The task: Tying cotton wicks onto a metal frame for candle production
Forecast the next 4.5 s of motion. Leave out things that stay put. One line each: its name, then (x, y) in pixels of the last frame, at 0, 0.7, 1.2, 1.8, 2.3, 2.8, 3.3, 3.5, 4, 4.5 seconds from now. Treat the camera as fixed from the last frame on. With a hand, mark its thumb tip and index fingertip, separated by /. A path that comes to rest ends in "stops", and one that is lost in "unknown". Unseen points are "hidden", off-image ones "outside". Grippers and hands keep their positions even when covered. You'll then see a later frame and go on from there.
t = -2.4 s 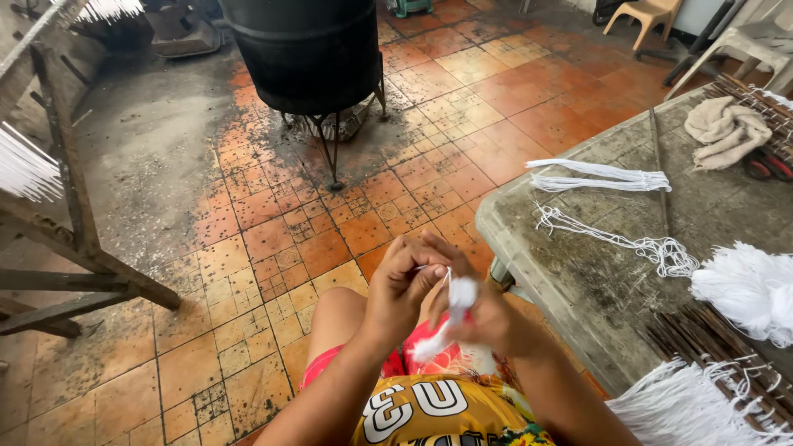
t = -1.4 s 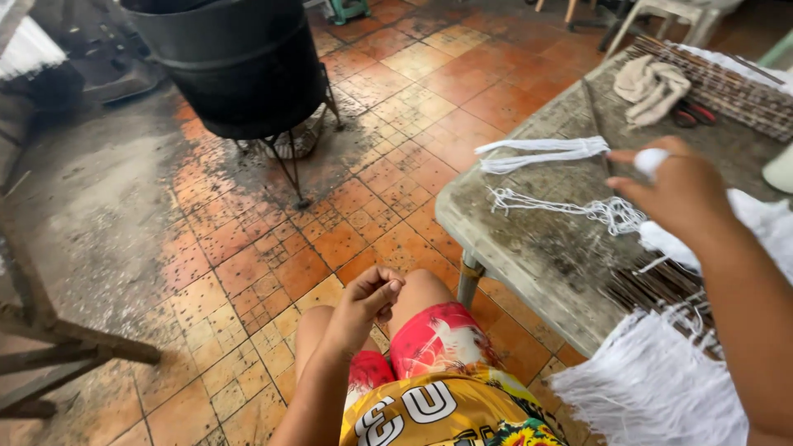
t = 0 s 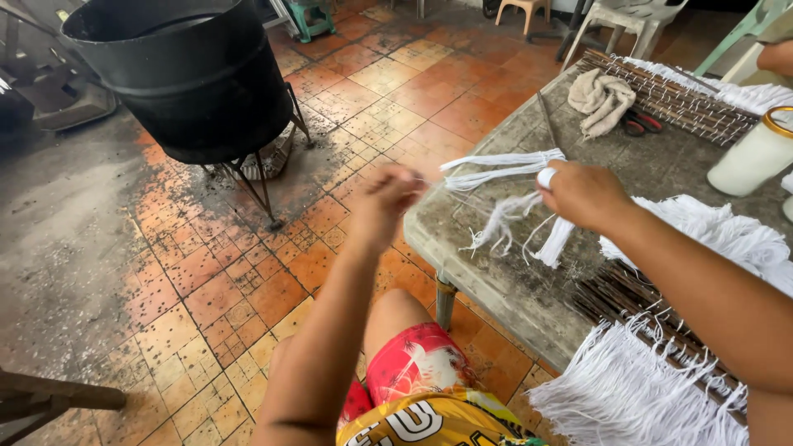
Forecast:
bundle of knotted white wicks: (555, 213) (609, 191) (540, 235) (571, 242) (566, 240) (565, 238) (559, 238) (583, 241) (527, 254) (519, 264)
tangle of loose white wicks: (511, 214) (546, 195) stops
single white wick strand: hidden (264, 289) (469, 260) (512, 217) (509, 226) (511, 224) (505, 224) (503, 211) (442, 273) (458, 309)
left hand: (415, 176)/(413, 176) (298, 242)/(299, 243) (492, 229)/(488, 219) (458, 226)/(455, 230) (459, 217)/(456, 212) (453, 213)/(446, 212) (441, 233)/(435, 229) (428, 228)/(425, 231) (377, 252)/(378, 258) (484, 264)/(488, 255)
right hand: (540, 196)/(559, 192) (570, 169)/(591, 135) (503, 246)/(500, 233) (592, 191)/(591, 200) (598, 187)/(594, 196) (594, 183)/(592, 193) (581, 184)/(580, 193) (613, 179)/(611, 185) (500, 259)/(504, 241) (490, 259)/(485, 255)

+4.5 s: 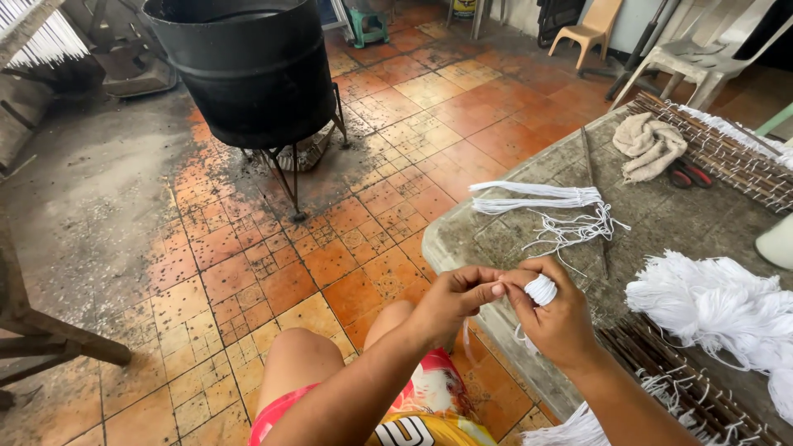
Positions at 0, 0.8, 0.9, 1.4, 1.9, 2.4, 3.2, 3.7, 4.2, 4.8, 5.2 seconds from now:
bundle of knotted white wicks: (539, 294) (516, 312) (517, 317) (536, 298) (547, 299) (535, 305) (682, 281) (773, 300) (605, 257) (681, 251) (640, 270)
tangle of loose white wicks: (576, 229) (576, 229) (576, 229) (576, 229) (576, 229) (576, 229) (576, 229) (585, 227) (580, 231) (629, 277) (610, 271)
single white wick strand: (468, 328) (522, 325) (522, 320) (505, 283) (508, 280) (504, 286) hidden hidden hidden hidden hidden
single white wick strand: hidden hidden hidden hidden hidden hidden hidden hidden hidden (416, 182) (277, 238)
left hand: (502, 288)/(508, 280) (525, 324)/(527, 315) (520, 320)/(519, 310) (500, 283)/(499, 277) (510, 290)/(504, 281) (503, 280)/(501, 272) (516, 334)/(524, 334) (549, 238)/(559, 239) (568, 217)/(568, 221) (180, 149)/(192, 151) (324, 161)/(328, 163)
right hand: (509, 284)/(504, 279) (504, 293)/(503, 299) (504, 290)/(496, 293) (510, 289)/(508, 285) (516, 285)/(514, 286) (536, 304)/(535, 321) (768, 227)/(770, 182) outside (568, 261)/(581, 214) (662, 243)/(667, 239) (627, 248)/(614, 239)

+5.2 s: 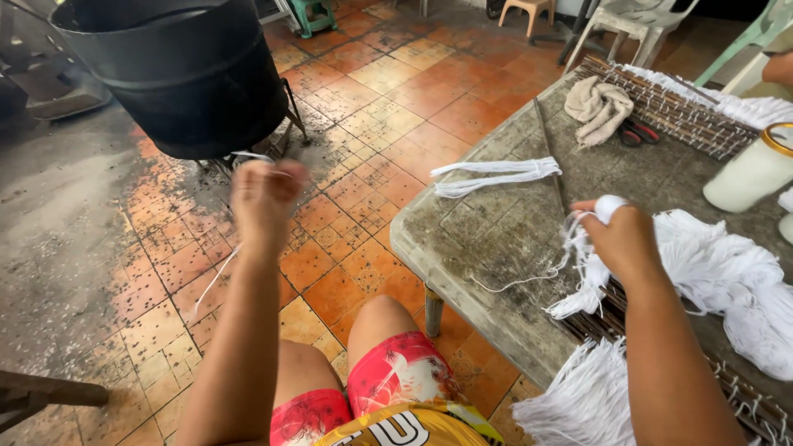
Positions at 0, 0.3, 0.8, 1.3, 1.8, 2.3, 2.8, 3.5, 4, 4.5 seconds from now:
bundle of knotted white wicks: (600, 238) (588, 245) (662, 235) (542, 255) (537, 247) (606, 239) (609, 257) (600, 255) (600, 261) (502, 281)
tangle of loose white wicks: (572, 242) (548, 255) (524, 167) (531, 204) (500, 198) stops
single white wick strand: (229, 258) (303, 300) (394, 280) (492, 258) (474, 277) (520, 230) (522, 266) (527, 267) (492, 224) (453, 333)
left hand: (268, 169)/(273, 171) (488, 235)/(494, 212) (547, 161)/(533, 129) (540, 190)/(564, 155) (460, 218)/(469, 195) (470, 235)/(462, 244) (431, 246)/(433, 241) (469, 260)/(464, 259) (387, 249)/(383, 245) (484, 277)/(497, 259)
right hand: (585, 218)/(573, 211) (557, 236)/(553, 226) (634, 198)/(677, 155) (519, 241)/(508, 214) (509, 253)/(500, 248) (582, 220)/(583, 221) (605, 230)/(599, 244) (592, 227)/(588, 239) (593, 207)/(593, 206) (469, 289)/(481, 269)

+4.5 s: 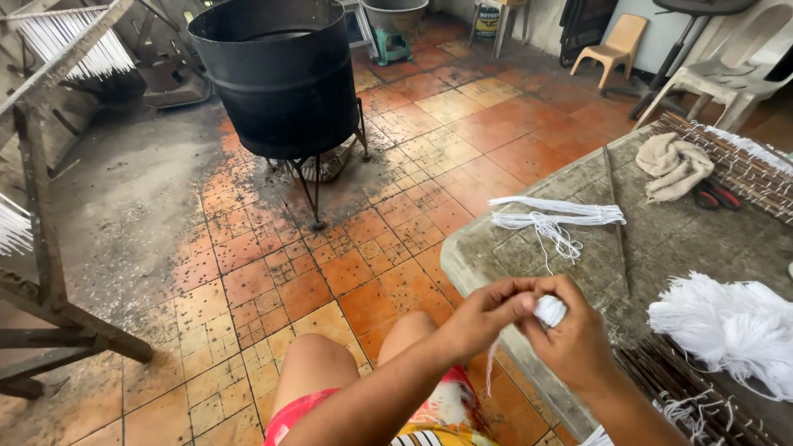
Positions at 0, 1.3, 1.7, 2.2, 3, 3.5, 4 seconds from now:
bundle of knotted white wicks: (550, 312) (573, 304) (582, 304) (569, 318) (656, 307) (602, 312) (647, 311)
tangle of loose white wicks: (556, 235) (556, 235) (556, 235) (556, 235) (556, 235) (560, 238) (671, 313)
single white wick strand: (493, 353) (531, 296) (534, 294) (537, 297) hidden hidden hidden
single white wick strand: hidden hidden hidden hidden hidden (504, 231) (397, 281)
left hand: (534, 303)/(549, 289) (526, 302)/(524, 294) (531, 300)/(529, 294) (539, 294)/(535, 287) (540, 284)/(535, 278) (453, 211)/(467, 216) (209, 202)/(211, 202)
right hand: (515, 314)/(530, 297) (538, 294)/(534, 294) (539, 299)/(539, 293) (586, 300)/(577, 312) (631, 270)/(627, 233) (588, 281)/(587, 279) (654, 257)/(655, 242)

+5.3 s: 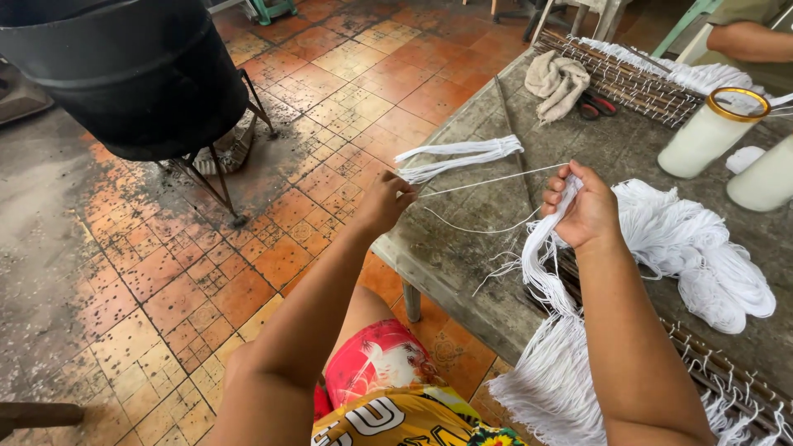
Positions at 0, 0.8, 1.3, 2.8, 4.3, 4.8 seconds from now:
bundle of knotted white wicks: (543, 233) (561, 225) (479, 226) (469, 261) (686, 216) (500, 211)
tangle of loose white wicks: (506, 266) (506, 266) (506, 266) (506, 266) (516, 255) (439, 230)
single white wick strand: (489, 186) (488, 181) (423, 265) (443, 231) hidden hidden
left hand: (416, 194)/(411, 193) (403, 206)/(400, 203) (368, 210)/(370, 205) (434, 235)/(433, 231) (486, 280)/(477, 267) (403, 176)/(408, 180)
right hand: (571, 162)/(561, 173) (579, 158)/(578, 159) (445, 234)/(445, 231) (448, 232)/(447, 233) (739, 154)/(736, 146) (462, 227)/(470, 183)

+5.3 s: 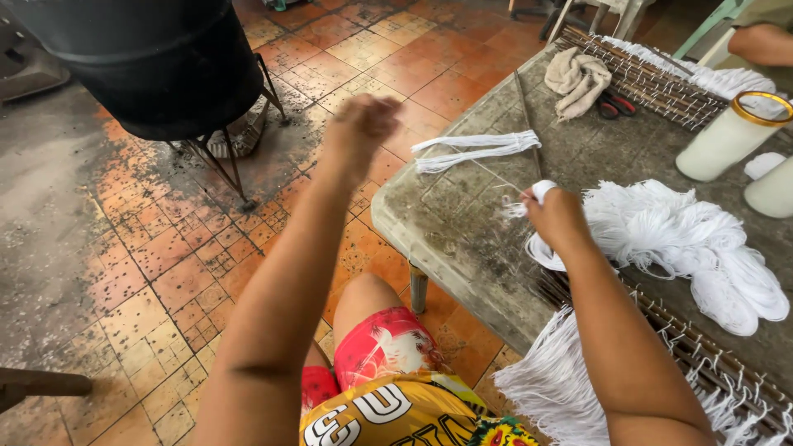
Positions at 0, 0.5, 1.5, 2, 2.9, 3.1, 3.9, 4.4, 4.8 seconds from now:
bundle of knotted white wicks: (539, 235) (538, 242) (558, 239) (547, 231) (526, 217) (547, 213) (564, 244) (573, 241) (577, 244)
tangle of loose white wicks: (515, 208) (502, 213) (531, 203) (529, 200) (539, 187) stops
single white wick strand: (489, 172) (431, 230) (304, 189) (317, 192) (469, 257) (498, 216) (500, 226) (503, 219) (496, 219)
left hand: (372, 100)/(381, 103) (373, 145)/(373, 144) (232, 162)/(241, 161) (439, 182)/(439, 180) (504, 210)/(502, 182) (496, 214)/(500, 221) (464, 212)/(462, 211) (449, 198)/(445, 194) (424, 196)/(422, 195)
right hand: (525, 206)/(525, 202) (528, 213)/(514, 195) (553, 191)/(558, 183) (528, 194)/(530, 164) (497, 217)/(498, 218) (520, 205)/(519, 204) (553, 213)/(560, 222) (569, 210)/(573, 219) (577, 210)/(580, 219)

